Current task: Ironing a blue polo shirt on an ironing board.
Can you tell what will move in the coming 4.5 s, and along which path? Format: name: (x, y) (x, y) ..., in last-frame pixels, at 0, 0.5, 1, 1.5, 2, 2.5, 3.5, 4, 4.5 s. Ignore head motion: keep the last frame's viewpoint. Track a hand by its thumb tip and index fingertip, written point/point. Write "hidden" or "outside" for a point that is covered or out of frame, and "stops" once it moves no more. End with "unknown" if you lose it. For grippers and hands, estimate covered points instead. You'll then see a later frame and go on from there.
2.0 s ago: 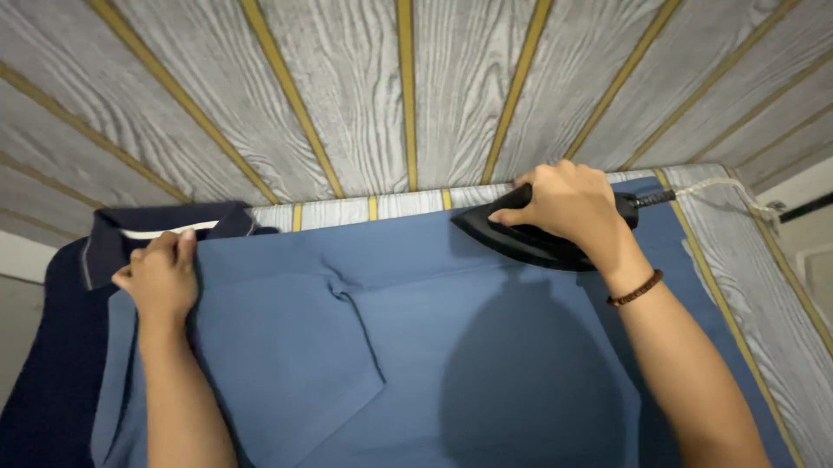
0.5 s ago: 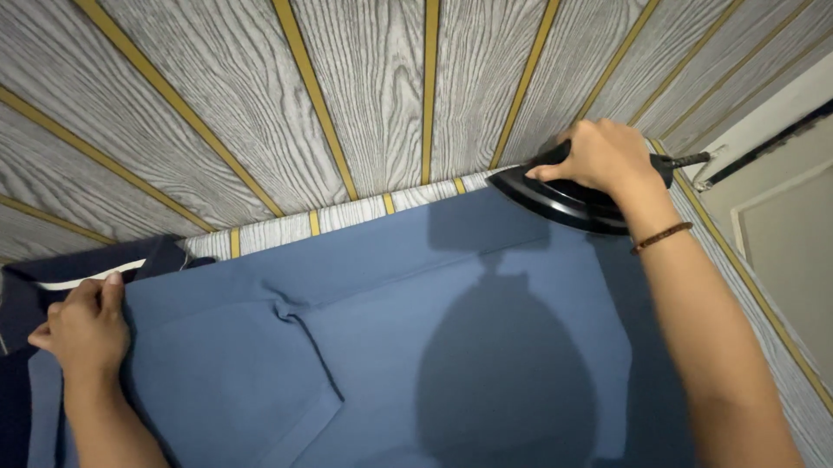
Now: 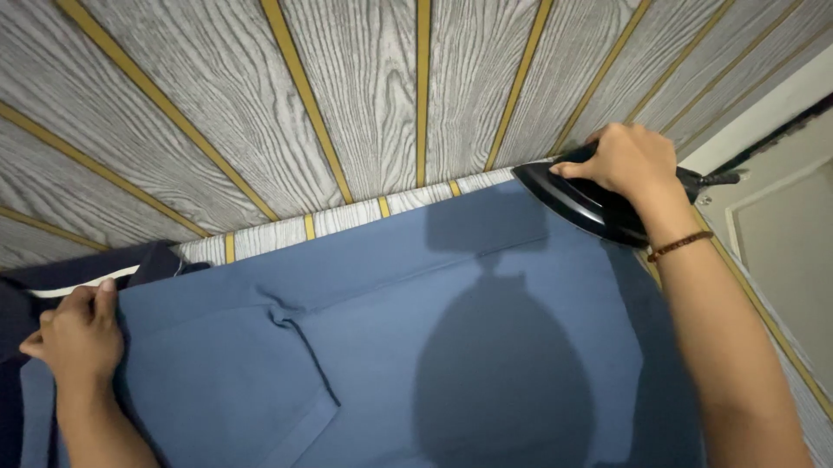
black clothes iron: (595, 198) (620, 207) (633, 207) (643, 207) (695, 164) (716, 137) (722, 141) (734, 135) (734, 135)
left hand: (108, 290)/(103, 303) (111, 300)/(105, 308) (105, 301)/(104, 307) (106, 303)/(104, 310) (103, 307)/(104, 316) (96, 314)/(99, 324) (100, 311)/(102, 321) (221, 259)/(201, 255) (468, 212)/(453, 194)
right hand: (550, 180)/(595, 158) (580, 174)/(632, 166) (592, 171)/(647, 168) (604, 170)/(656, 165) (704, 123)/(727, 152) (815, 113)/(774, 150) (822, 164)/(768, 164) (631, 216)/(646, 208) (601, 211)/(627, 210)

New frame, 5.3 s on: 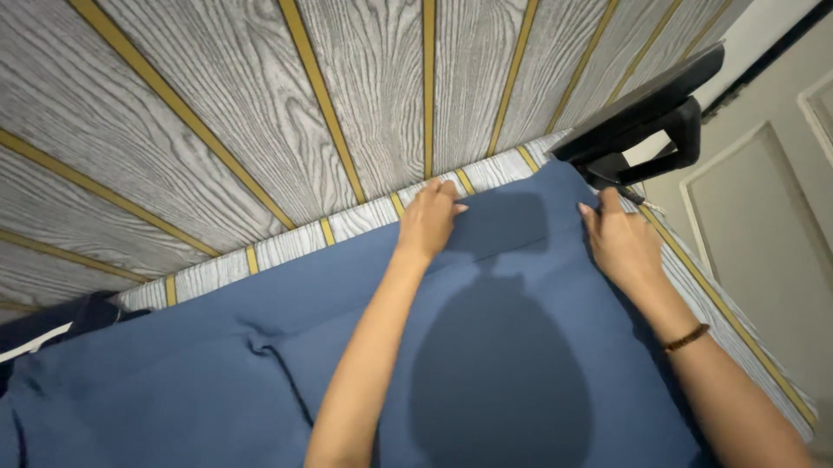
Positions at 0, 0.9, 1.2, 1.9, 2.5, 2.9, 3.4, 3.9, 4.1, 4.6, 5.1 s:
blue polo shirt: (384, 364) (360, 364) (357, 360) (344, 366) (349, 365) (329, 377) (309, 386) (318, 380) stops
left hand: (462, 203)/(451, 196) (223, 247)/(215, 239) outside/(10, 323) outside (20, 351)/(9, 347) (16, 351)/(4, 348) (19, 349)/(5, 327) (214, 356)/(203, 345) (228, 370)/(221, 351) (246, 355)/(227, 344) (145, 366)/(98, 351)
right hand: (582, 207)/(604, 207) (353, 236)/(356, 224) (244, 279)/(241, 269) (201, 293)/(219, 282) (181, 345)/(178, 330) outside/(123, 463) (225, 408)/(194, 405) (261, 346)/(244, 339) (262, 338)/(245, 336) (265, 337)/(254, 325) (270, 372)/(244, 371)

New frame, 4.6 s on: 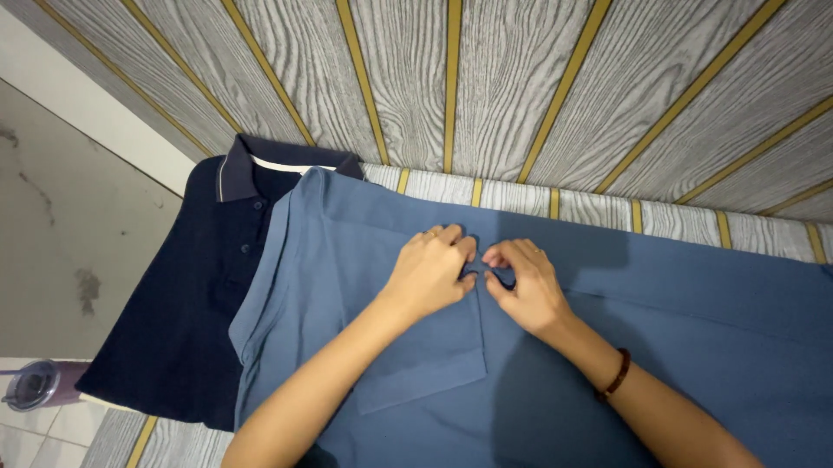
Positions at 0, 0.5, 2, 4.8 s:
left hand: (475, 281)/(466, 263) (405, 243)/(382, 212) (308, 193)/(318, 173) (298, 170)/(300, 183)
right hand: (489, 275)/(490, 260) (487, 308)/(472, 295) (372, 432)/(352, 422) outside

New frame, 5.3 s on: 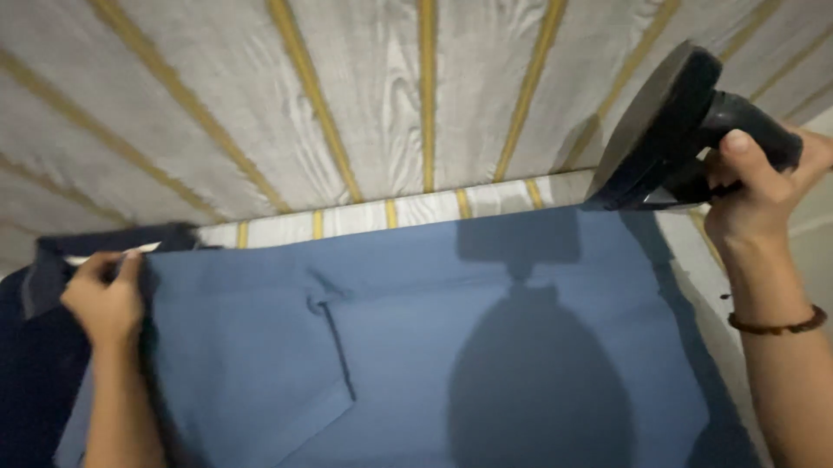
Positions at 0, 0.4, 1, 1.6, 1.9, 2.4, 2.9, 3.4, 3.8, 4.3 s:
black clothes iron: (677, 137) (466, 150) (245, 223) (236, 253) (242, 253) (238, 250) (250, 250) (303, 243) (301, 246) (312, 250)
blue polo shirt: (410, 358) (420, 347) (413, 343) (406, 342) (403, 342) (399, 343) (399, 348) (400, 350) (404, 348) (409, 351)
right hand: (728, 133)/(719, 161) (481, 133)/(519, 158) (206, 206)/(260, 192) (175, 254)/(221, 221) (183, 259)/(229, 217) (174, 253)/(222, 214) (189, 251)/(238, 209) (245, 246)/(294, 206) (244, 246)/(289, 206) (253, 245)/(300, 211)

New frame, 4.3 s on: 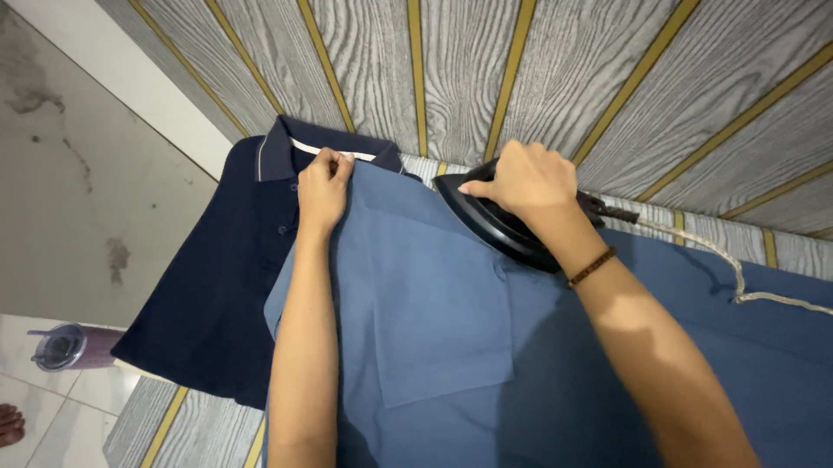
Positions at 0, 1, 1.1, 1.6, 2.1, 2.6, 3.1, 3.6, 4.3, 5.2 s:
black clothes iron: (512, 217) (527, 239) (525, 235) (536, 234) (493, 257) (456, 300) (462, 331) (472, 336) (476, 321) (476, 349)
right hand: (463, 191)/(513, 175) (480, 205)/(530, 192) (479, 201)/(525, 191) (490, 209)/(520, 176) (459, 222)/(480, 188) (415, 251)/(421, 229) (428, 284)/(428, 262) (425, 289)/(429, 274) (452, 267)/(453, 249) (438, 308)/(435, 287)

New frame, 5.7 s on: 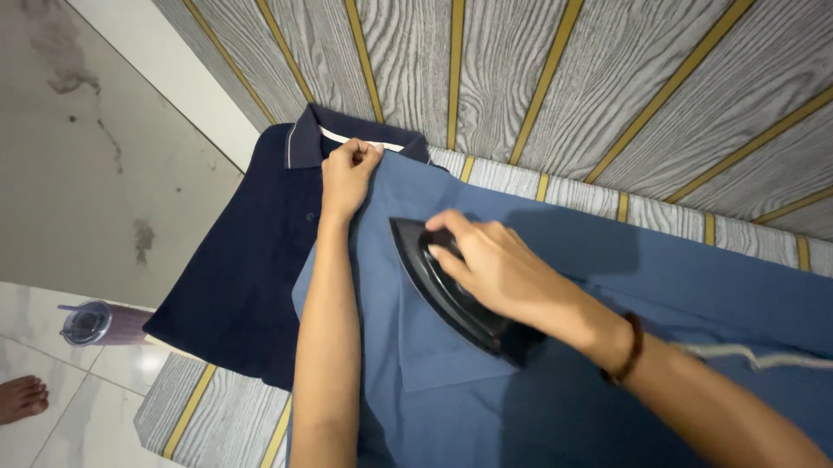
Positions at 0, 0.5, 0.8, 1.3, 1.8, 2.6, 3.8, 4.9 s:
black clothes iron: (465, 290) (465, 278) (464, 288) (491, 311) (492, 316) (484, 318) (486, 346) (517, 353)
right hand: (434, 247)/(436, 225) (426, 234)/(428, 213) (427, 243)/(424, 226) (452, 287)/(451, 258) (451, 304)/(448, 276) (452, 332)/(431, 311) (451, 380)/(435, 361) (464, 367)/(455, 339)

